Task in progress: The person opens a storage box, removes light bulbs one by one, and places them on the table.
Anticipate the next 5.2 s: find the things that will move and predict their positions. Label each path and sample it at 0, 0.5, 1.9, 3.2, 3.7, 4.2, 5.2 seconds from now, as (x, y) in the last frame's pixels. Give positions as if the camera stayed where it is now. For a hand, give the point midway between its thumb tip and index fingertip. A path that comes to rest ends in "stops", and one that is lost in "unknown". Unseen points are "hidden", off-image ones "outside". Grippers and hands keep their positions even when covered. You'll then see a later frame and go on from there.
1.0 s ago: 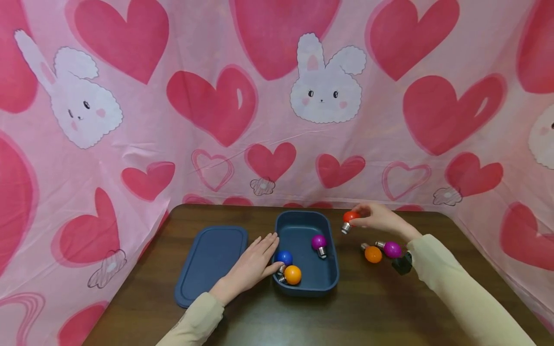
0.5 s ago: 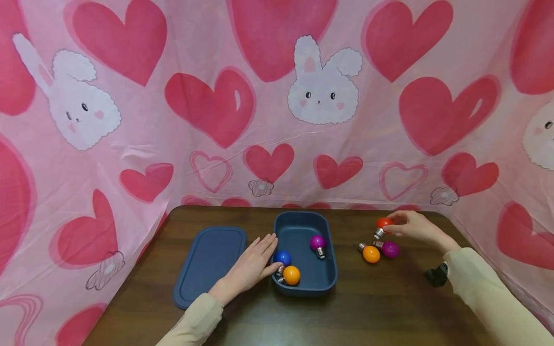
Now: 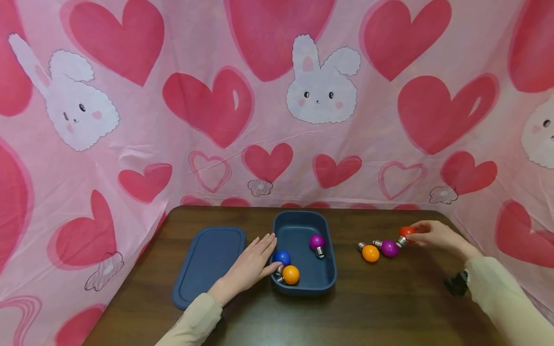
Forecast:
red light bulb: (406, 235) (410, 251) stops
right hand: (412, 237) (416, 254) (411, 255) (385, 232) (358, 232) (335, 233) (316, 236)

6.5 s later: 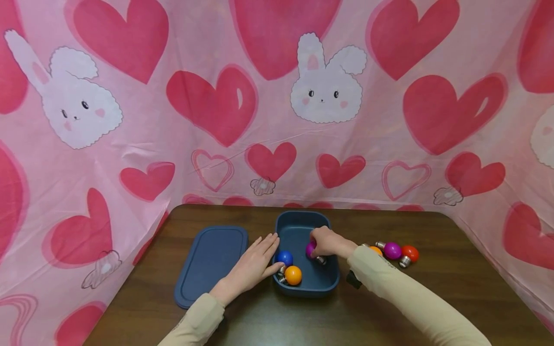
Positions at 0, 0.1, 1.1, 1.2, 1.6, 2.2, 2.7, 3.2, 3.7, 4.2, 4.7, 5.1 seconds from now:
purple light bulb: (313, 252) (313, 252) (330, 232) (333, 230) (350, 235) (381, 256) (391, 273) stops
right hand: (312, 253) (311, 253) (329, 232) (333, 230) (350, 234) (381, 258) (392, 274) (391, 272) (394, 270) (381, 259) (354, 255) (333, 257)

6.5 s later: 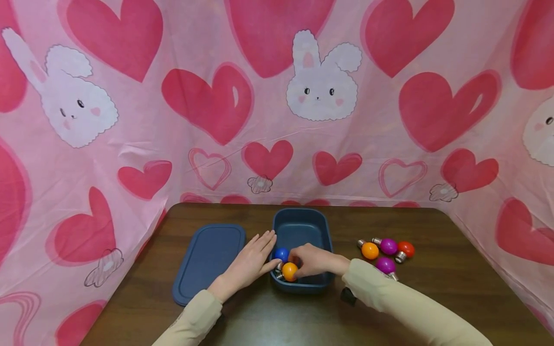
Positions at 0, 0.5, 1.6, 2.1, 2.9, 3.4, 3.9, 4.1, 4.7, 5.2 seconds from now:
orange light bulb: (289, 272) (290, 272) (321, 257) (349, 252) (407, 260) (419, 271) (416, 274) stops
right hand: (291, 274) (291, 274) (324, 260) (353, 256) (412, 263) (424, 274) (421, 279) (420, 279) (422, 279) (425, 275)

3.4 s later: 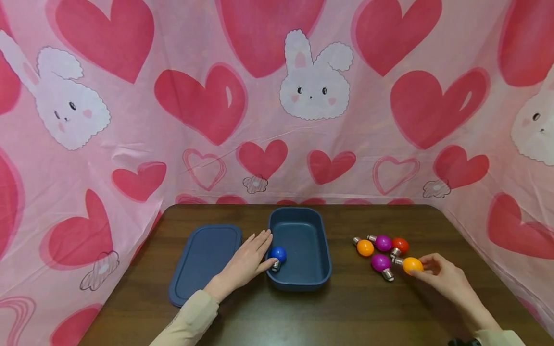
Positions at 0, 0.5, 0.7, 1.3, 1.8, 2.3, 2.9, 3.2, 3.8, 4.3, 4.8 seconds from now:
right hand: (418, 270) (415, 275) (414, 274) (416, 274) (419, 270) (403, 253) (358, 246) (340, 246) (307, 246) (290, 243) (284, 246)

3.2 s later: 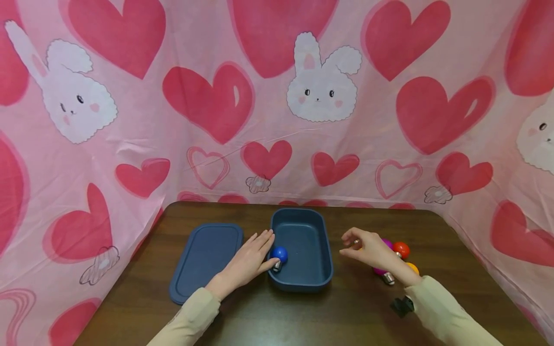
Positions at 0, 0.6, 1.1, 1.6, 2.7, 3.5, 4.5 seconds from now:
blue light bulb: (280, 256) (280, 256) (280, 256) (280, 256) (278, 254) (295, 240) (340, 222)
right hand: (343, 249) (310, 248) (292, 244) (286, 247) (279, 255) (296, 241) (344, 224)

